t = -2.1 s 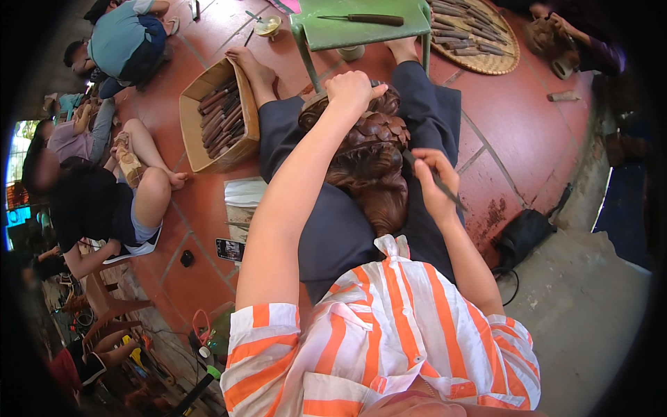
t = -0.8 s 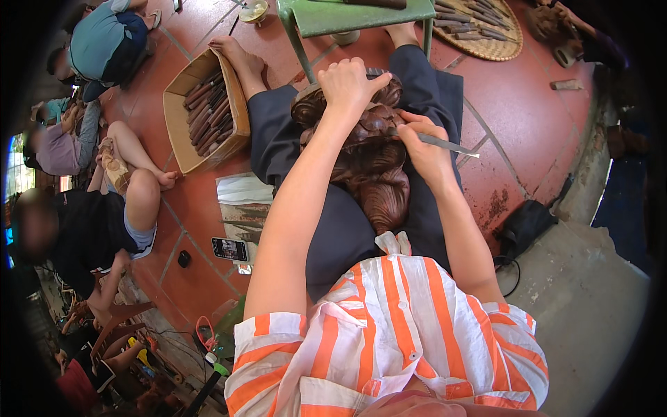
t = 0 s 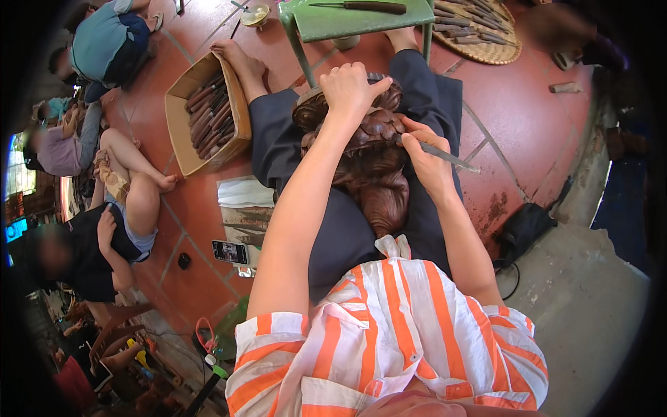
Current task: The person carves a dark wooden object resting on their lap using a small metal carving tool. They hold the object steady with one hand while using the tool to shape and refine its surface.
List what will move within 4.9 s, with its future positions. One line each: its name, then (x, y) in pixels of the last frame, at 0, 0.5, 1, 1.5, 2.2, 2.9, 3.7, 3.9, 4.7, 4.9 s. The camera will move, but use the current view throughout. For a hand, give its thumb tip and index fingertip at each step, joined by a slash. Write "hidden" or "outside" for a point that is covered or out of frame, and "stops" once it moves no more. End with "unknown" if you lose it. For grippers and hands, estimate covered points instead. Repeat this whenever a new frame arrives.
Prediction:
flat metal carving tool: (437, 152) (425, 159) (433, 154) (429, 146) (435, 137) (428, 137) (440, 133) (433, 135) (440, 132) (435, 137)

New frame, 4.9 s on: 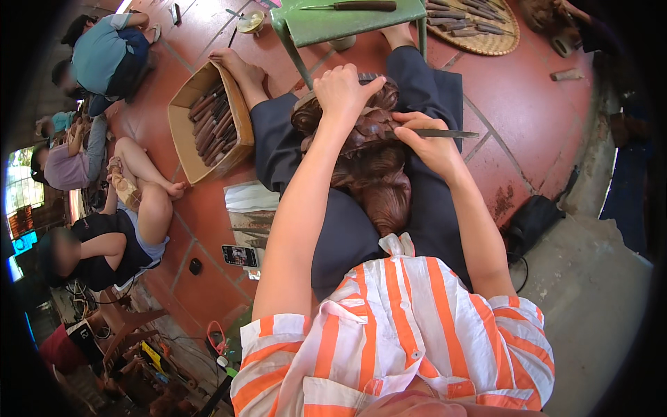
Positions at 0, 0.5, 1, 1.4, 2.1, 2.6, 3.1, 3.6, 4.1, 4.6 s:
flat metal carving tool: (432, 133) (437, 132) (436, 132) (437, 132) (437, 131) (428, 137) (432, 137) (427, 149) stops

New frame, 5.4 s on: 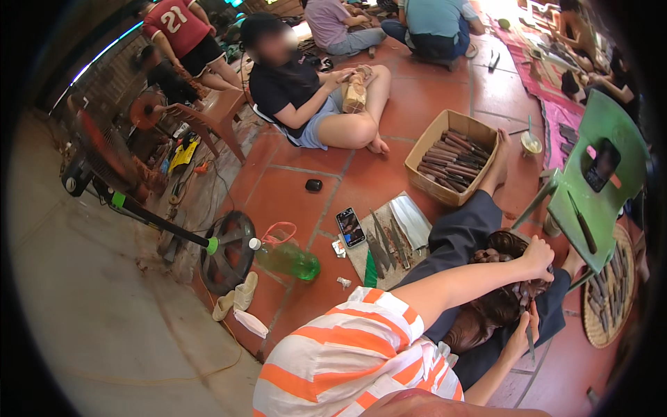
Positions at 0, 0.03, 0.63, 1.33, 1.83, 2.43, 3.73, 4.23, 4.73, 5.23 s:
flat metal carving tool: (529, 334) (529, 331) (537, 345) (528, 336) (528, 337) (531, 339) stops
left hand: (548, 281)/(542, 259) (549, 281)/(543, 259) (541, 290)/(550, 265) (517, 292)/(532, 276) (513, 295)/(532, 277) (551, 255)/(536, 247) (553, 264)/(540, 246) stops
right hand: (527, 312)/(523, 312) (528, 311)/(523, 312) (541, 321)/(540, 311) (530, 320)/(526, 320) (530, 318)/(525, 321) (533, 323)/(530, 319) stops

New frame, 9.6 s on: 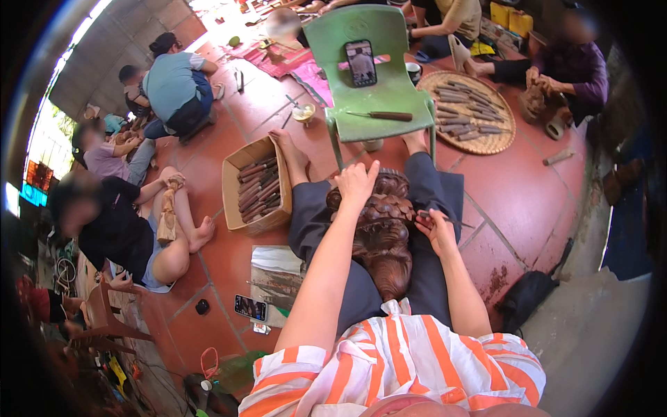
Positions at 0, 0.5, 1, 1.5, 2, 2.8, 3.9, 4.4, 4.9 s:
flat metal carving tool: (446, 219) (435, 200) (422, 193) (422, 193) (426, 191) (425, 199) (422, 192) (428, 183) (423, 191)
right hand: (432, 209)/(429, 216) (411, 203)/(406, 200) (396, 202)/(397, 209) (400, 202)/(397, 201) (405, 200)/(399, 199) (404, 204)/(399, 207) (401, 201)/(396, 200) stops

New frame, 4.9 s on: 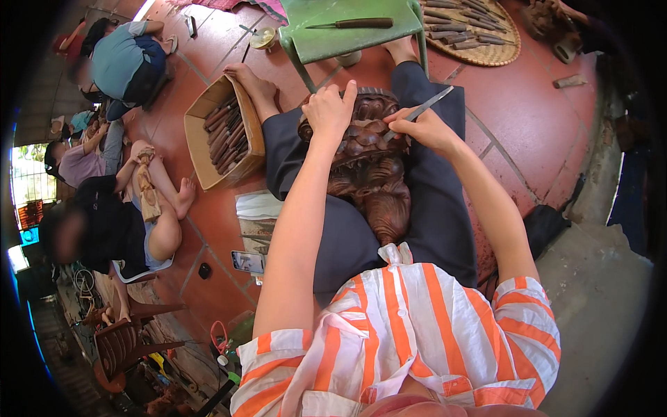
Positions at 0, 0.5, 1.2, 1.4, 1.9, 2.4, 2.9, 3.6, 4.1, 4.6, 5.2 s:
flat metal carving tool: (419, 112) (424, 112) (431, 134) (430, 135) (434, 180) (414, 157) (412, 156) (412, 156) (419, 163) (420, 178) (394, 190)
left hand: (353, 83)/(337, 96) (362, 89)/(339, 96) (359, 99)/(333, 102) (348, 103)/(326, 111) (346, 104)/(325, 111) (349, 105)/(324, 112) (346, 103)/(325, 108) (346, 103)/(324, 108) (346, 101)/(324, 106) (363, 151)/(349, 115) (368, 155)/(360, 119)
right hand: (392, 125)/(387, 123) (395, 125)/(388, 124) (415, 117)/(403, 125) (409, 118)/(398, 128) (407, 156)/(408, 159) (386, 148)/(382, 157) (388, 149)/(383, 157) (387, 149)/(383, 158) (395, 154)/(391, 160) (394, 164)/(393, 155) (378, 167)/(379, 160)

